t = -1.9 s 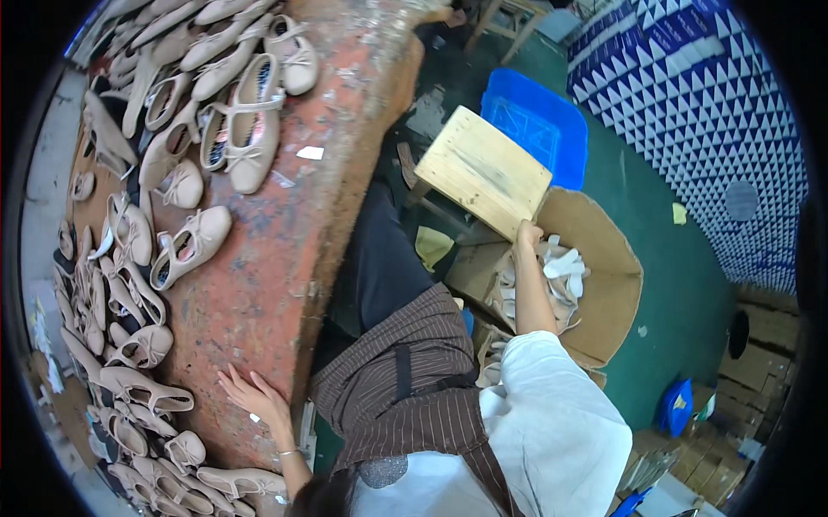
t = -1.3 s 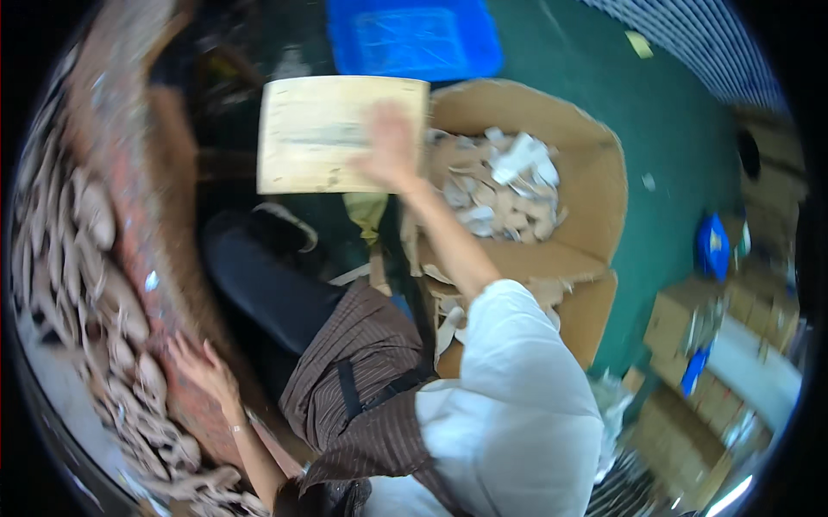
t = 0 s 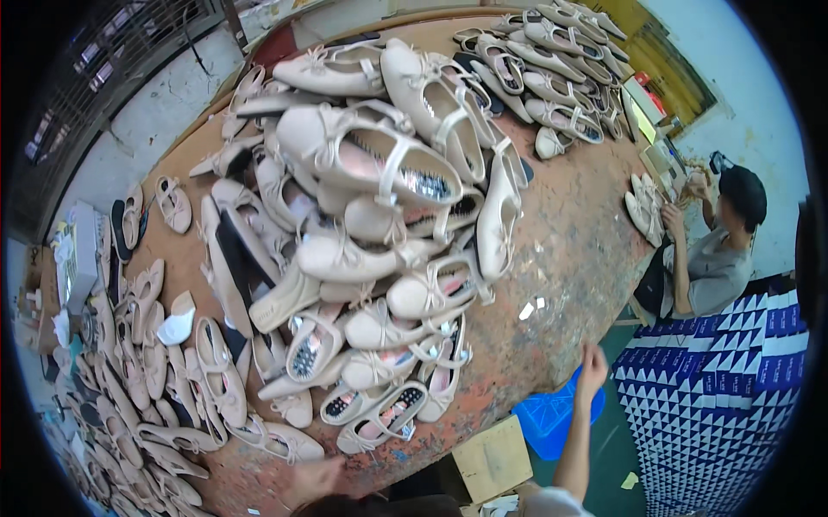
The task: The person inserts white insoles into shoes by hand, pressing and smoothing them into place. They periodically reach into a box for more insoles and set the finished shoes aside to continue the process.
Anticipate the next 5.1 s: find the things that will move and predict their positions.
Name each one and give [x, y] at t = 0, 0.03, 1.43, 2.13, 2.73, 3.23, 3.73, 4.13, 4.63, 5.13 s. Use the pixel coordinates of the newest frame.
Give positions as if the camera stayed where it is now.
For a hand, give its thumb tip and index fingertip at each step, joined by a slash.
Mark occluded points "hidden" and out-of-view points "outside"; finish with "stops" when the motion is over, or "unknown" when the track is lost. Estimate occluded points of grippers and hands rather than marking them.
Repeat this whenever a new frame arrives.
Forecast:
heap of beige shoes: [382, 213] [382, 213] [369, 196] [314, 271] [287, 334] [297, 362] [297, 362] [297, 362] [297, 362] [335, 359]
beige bow shoe: hidden hidden hidden [447, 192] [447, 192] [466, 205] [169, 277] hidden hidden hidden
beige shoe with black sole: hidden hidden hidden [465, 147] [465, 147] [465, 147] [465, 147] [477, 151] [244, 320] [232, 312]
left hand: [331, 469]/[333, 459] [318, 456]/[321, 448] [338, 93]/[323, 80] [246, 151]/[256, 155] [128, 319]/[134, 315] [182, 253]/[189, 218] [114, 395]/[104, 378] [196, 485]/[182, 480] [296, 496]/[319, 484] [324, 482]/[341, 474]
right hand: [581, 348]/[577, 344] [588, 316]/[583, 313] [429, 111]/[424, 111] [377, 221]/[361, 213] [184, 327]/[182, 317] [479, 233]/[487, 223] [398, 177]/[382, 157] [479, 164]/[479, 133] [393, 147]/[381, 156] [486, 281]/[476, 287]

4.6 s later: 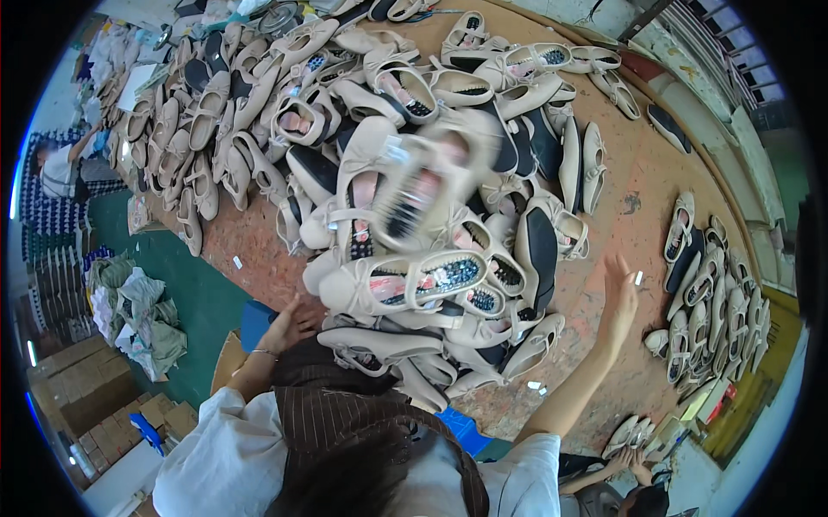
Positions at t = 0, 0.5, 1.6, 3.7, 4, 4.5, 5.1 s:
heap of beige shoes: [420, 258] [431, 261] [402, 201] [377, 176] stops
beige shoe with black sole: [433, 181] [421, 154] hidden hidden hidden hidden hidden
handful of beige shoes: hidden hidden hidden [358, 321] [263, 157] hidden hidden
left hand: [296, 294]/[313, 302] [321, 308]/[333, 313] [287, 238]/[306, 241] [330, 308]/[325, 274] [216, 124]/[202, 81] [350, 316]/[366, 303] [382, 274]/[404, 271]
right hand: [633, 275]/[620, 254] [547, 354]/[537, 346] [391, 261]/[389, 255] [410, 339]/[403, 328] [364, 211]/[333, 179] [440, 353]/[452, 328] [449, 354]/[453, 337]

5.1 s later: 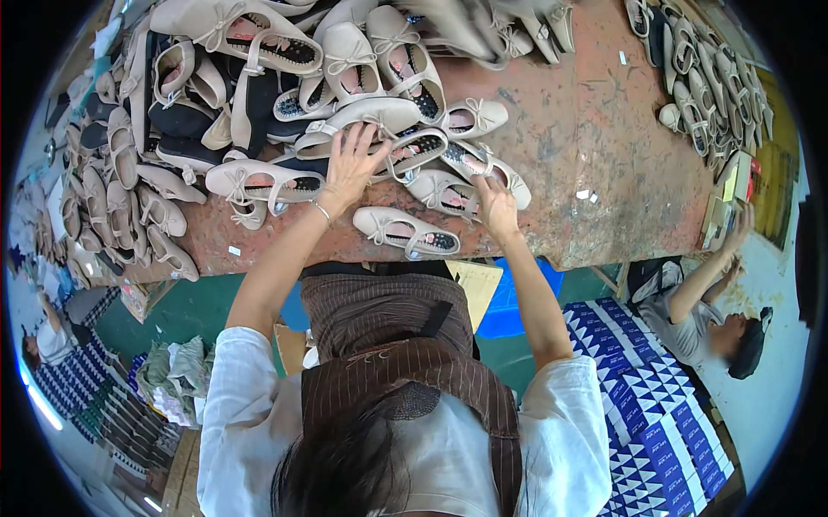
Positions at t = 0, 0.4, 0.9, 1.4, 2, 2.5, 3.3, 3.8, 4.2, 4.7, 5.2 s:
two beige bow shoes: [468, 184] [492, 191] [235, 57] hidden hidden hidden hidden hidden hidden hidden hidden
beige bow shoe: [362, 121] [362, 127] [149, 59] hidden hidden hidden hidden hidden hidden hidden hidden
beige bow shoe: [406, 233] [406, 233] [406, 233] [400, 229] [322, 162] hidden hidden hidden hidden hidden hidden
beige bow shoe: [265, 184] [265, 184] [265, 184] [265, 179] [204, 136] hidden hidden hidden hidden hidden hidden
handful of beige shoes: hidden hidden hidden hidden outside outside outside outside [186, 37] [196, 1] [196, 1]
left hand: [369, 159]/[388, 141] [386, 156]/[391, 146] [102, 99]/[98, 65] [274, 206]/[280, 177] [151, 164]/[150, 139] outside outside unknown
right hand: [483, 199]/[476, 180] [534, 216]/[529, 195] [335, 26]/outside [397, 223]/[390, 198] [356, 174]/[348, 149] [525, 53]/[559, 23] [536, 46]/[542, 33] outside outside outside outside

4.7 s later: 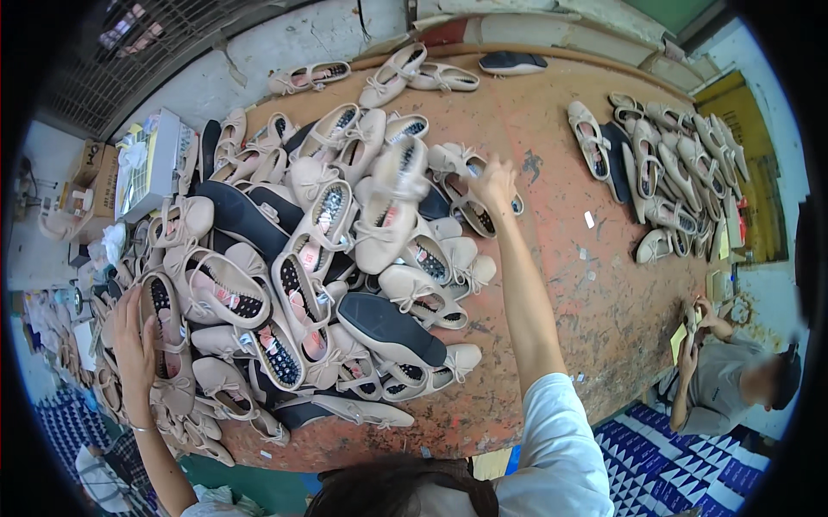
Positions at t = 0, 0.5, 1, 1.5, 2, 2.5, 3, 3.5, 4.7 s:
beige bow shoe: [476, 178] [490, 183] [344, 152] [233, 285] hidden hidden hidden hidden hidden
left hand: [148, 315]/[137, 286] [154, 414]/[138, 395] [229, 455]/[213, 443] [305, 451]/[283, 437] [287, 437]/[271, 423] [334, 454]/[332, 451] [386, 505]/[401, 514] outside outside
right hand: [475, 179]/[494, 159] [491, 197]/[502, 191] [319, 204]/[323, 195] [355, 435]/[350, 430] [357, 446]/[358, 437] [358, 501]/[368, 504] [326, 482]/[328, 480] outside [390, 510]/[401, 506]

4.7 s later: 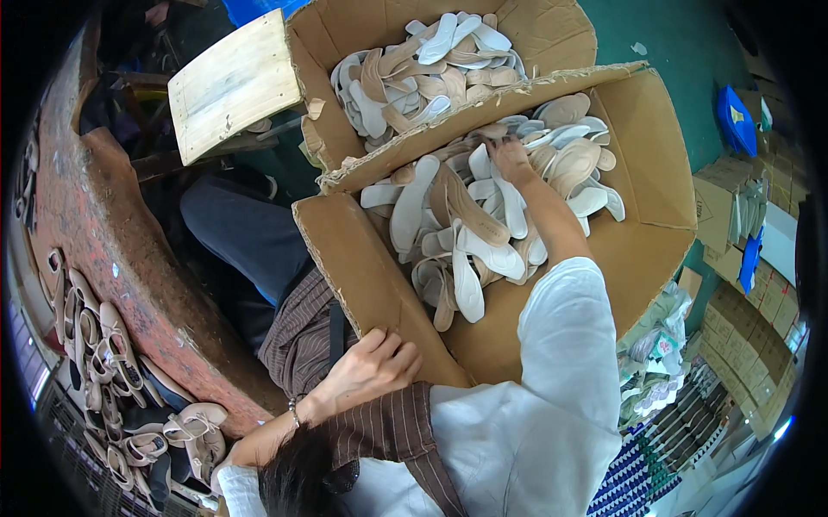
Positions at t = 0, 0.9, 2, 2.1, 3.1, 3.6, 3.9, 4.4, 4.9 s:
bunch of white insoles: [556, 155] [543, 160] [559, 241] [563, 242] [96, 315] [88, 336] [96, 354] stops
white and beige insole: hidden hidden hidden hidden hidden hidden [75, 375] [169, 333] [158, 329]
beige bow shoe: [193, 421] [193, 421] [193, 421] [193, 421] [193, 421] [193, 421] [193, 421] [222, 418] [251, 404]
left hand: [400, 362]/[398, 360] [409, 351]/[408, 349] [261, 275]/[264, 258] [249, 280]/[251, 263] [281, 415]/[272, 416] [279, 419]/[271, 419] [239, 428]/[235, 429] [237, 425]/[235, 417] [287, 421]/[280, 418]
right hand: [498, 158]/[484, 138] [473, 163]/[472, 159] [565, 239]/[569, 212] [571, 239]/[574, 211] [77, 313]/[72, 325] [71, 324]/[56, 330] [63, 374]/[59, 378] [206, 327]/[185, 322] [160, 325]/[151, 323]

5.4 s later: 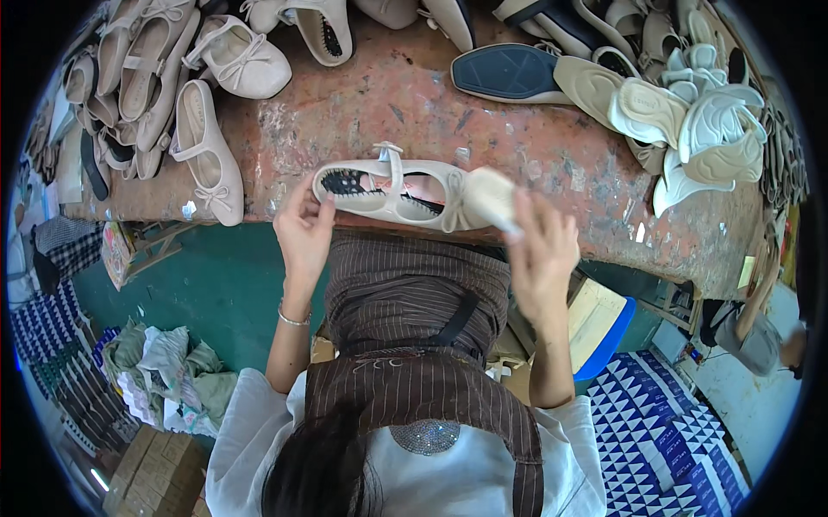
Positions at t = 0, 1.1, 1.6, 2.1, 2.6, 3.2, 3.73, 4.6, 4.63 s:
white and beige insole: [492, 200] [417, 201] [421, 190] [443, 217] [452, 172] [451, 161] [452, 172] hidden hidden
beige bow shoe: [395, 194] [415, 202] [424, 185] [447, 164] [451, 160] [449, 154] [451, 160] [169, 70] [115, 55]
left hand: [329, 198]/[315, 174] [344, 189]/[342, 184] [339, 202]/[336, 210] [450, 269]/[452, 228] [449, 265]/[450, 230] [449, 255]/[449, 224] [451, 261]/[456, 227] [177, 174]/[165, 136] [143, 149]/[133, 119]
right hand: [509, 235]/[520, 196] [407, 227]/[378, 208] [431, 207]/[416, 189] [443, 250]/[444, 233] [447, 198]/[440, 158] [433, 173]/[443, 142] [433, 203]/[434, 162] [723, 184]/[729, 186] [723, 171]/[734, 183]

